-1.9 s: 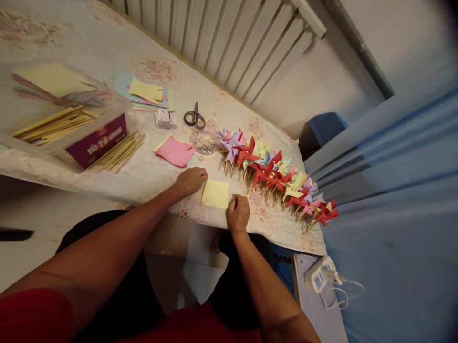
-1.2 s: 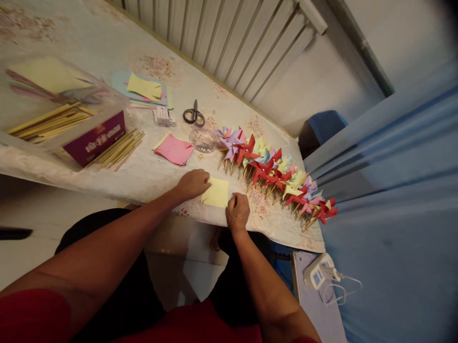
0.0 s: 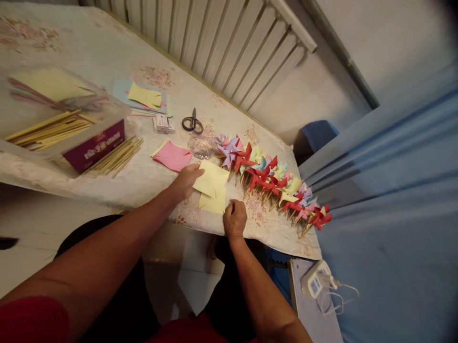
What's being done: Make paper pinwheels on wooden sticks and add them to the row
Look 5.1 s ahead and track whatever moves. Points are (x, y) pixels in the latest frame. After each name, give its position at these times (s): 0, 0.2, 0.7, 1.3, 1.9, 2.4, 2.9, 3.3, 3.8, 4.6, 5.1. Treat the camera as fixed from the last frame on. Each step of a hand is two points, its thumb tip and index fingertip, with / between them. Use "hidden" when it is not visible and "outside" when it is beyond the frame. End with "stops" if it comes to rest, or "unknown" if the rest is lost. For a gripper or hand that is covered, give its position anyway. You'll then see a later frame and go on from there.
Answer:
yellow pinwheel paper: (211, 178) (211, 177) (209, 175) (208, 175) (207, 174) (208, 172) (209, 167) (210, 165) (212, 166) stops
left hand: (208, 172)/(207, 170) (207, 171)/(208, 169) (204, 172)/(208, 167) (205, 178)/(208, 168) (205, 179)/(207, 168) (206, 176)/(210, 165) (207, 168)/(211, 159) (208, 166)/(212, 157) (213, 170)/(214, 165) unknown
right hand: (233, 206)/(230, 202) (233, 206)/(230, 202) (232, 206)/(229, 202) (232, 206)/(229, 202) (232, 206)/(229, 202) (233, 206)/(230, 202) (226, 193)/(222, 190) (213, 182)/(209, 175) (216, 179)/(212, 178) (218, 177)/(216, 181) (217, 179)/(216, 182)

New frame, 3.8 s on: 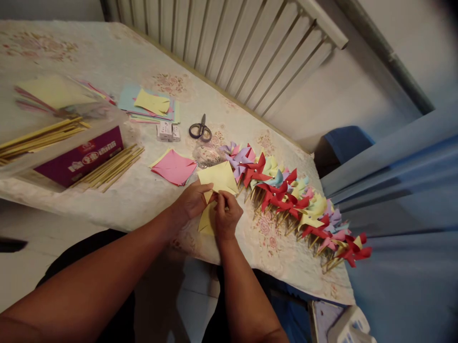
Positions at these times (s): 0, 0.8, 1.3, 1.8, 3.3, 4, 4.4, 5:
yellow pinwheel paper: (218, 179) (220, 183) (220, 183) (219, 181) (227, 192) (227, 190) (219, 184) (217, 181)
right hand: (221, 196)/(217, 193) (224, 193)/(222, 197) (223, 195)/(222, 199) (229, 194)/(227, 196) (228, 192)/(229, 186) (225, 192)/(226, 185) (240, 195)/(239, 194) (219, 197)/(216, 195)

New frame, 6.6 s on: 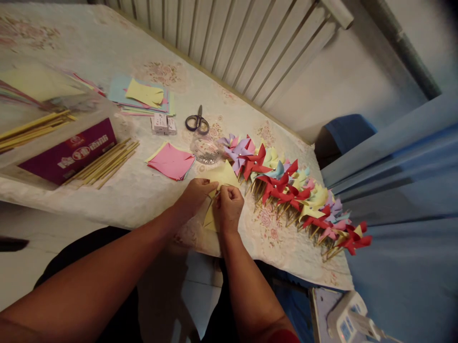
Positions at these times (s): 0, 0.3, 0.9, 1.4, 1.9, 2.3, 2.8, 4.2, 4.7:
yellow pinwheel paper: (222, 178) (222, 178) (220, 177) (223, 189) (223, 195) (228, 189) (232, 183) (215, 175) (216, 175)
left hand: (219, 184)/(212, 190) (219, 184)/(211, 190) (218, 185)/(214, 190) (220, 195)/(219, 197) (218, 202)/(216, 202) (221, 189)/(218, 191) (225, 189)/(224, 188) (213, 176)/(209, 181) (215, 178)/(212, 182)
right hand: (223, 188)/(221, 193) (223, 187)/(220, 193) (228, 186)/(227, 190) (233, 188)/(231, 188) (221, 197)/(219, 193) (224, 191)/(225, 184) (230, 185)/(231, 177) (225, 191)/(224, 187) (224, 192)/(220, 188)

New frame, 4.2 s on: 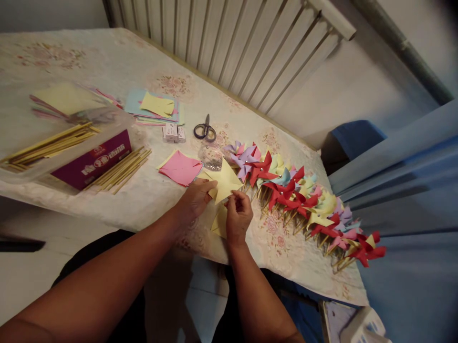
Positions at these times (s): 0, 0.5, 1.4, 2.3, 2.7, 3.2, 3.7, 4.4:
yellow pinwheel paper: (223, 181) (224, 182) (229, 184) stops
left hand: (221, 182)/(217, 187) (222, 184)/(220, 188) (224, 190)/(221, 193) (227, 191)/(221, 194) stops
right hand: (232, 197)/(231, 193) (231, 198)/(228, 194) (230, 193)/(228, 198) (232, 193)/(230, 199) (232, 192)/(230, 199) (231, 192)/(230, 200) (231, 193)/(229, 199) (239, 191)/(239, 193)

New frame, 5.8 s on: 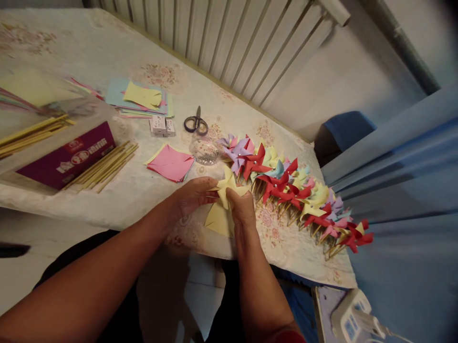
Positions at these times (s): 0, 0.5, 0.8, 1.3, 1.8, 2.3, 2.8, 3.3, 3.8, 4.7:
yellow pinwheel paper: (229, 187) (229, 185) (225, 184) (215, 179) (214, 179) (217, 181) (220, 181) (220, 182) (219, 181) (222, 186)
left hand: (218, 183)/(219, 185) (227, 191)/(228, 191) (225, 190)/(227, 188) (215, 180)/(212, 185) (211, 179)/(206, 185) (217, 184)/(212, 190) (218, 186)/(209, 192) (218, 186)/(209, 190) (219, 186)/(208, 192) (223, 192)/(216, 193)
right hand: (226, 188)/(227, 186) (227, 186)/(226, 185) (222, 186)/(222, 184) (237, 187)/(238, 185) (216, 193)/(215, 190) (221, 187)/(220, 193) stops

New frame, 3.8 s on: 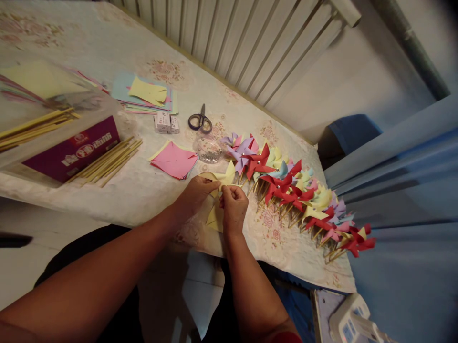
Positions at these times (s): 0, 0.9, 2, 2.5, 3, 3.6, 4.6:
yellow pinwheel paper: (223, 180) (226, 185) (213, 187) (211, 188) (211, 187) (211, 178) (211, 174)
left hand: (222, 185)/(211, 191) (226, 191)/(219, 192) (211, 190)/(211, 193) (208, 191)/(210, 192) (208, 190)/(209, 190) (211, 181)/(202, 189) (213, 177)/(207, 181)
right hand: (225, 186)/(223, 192) (225, 189)/(224, 191) (229, 146)/(226, 148) (204, 149)/(201, 149) (205, 142)/(203, 142) (224, 193)/(226, 196) (207, 206)/(203, 211)

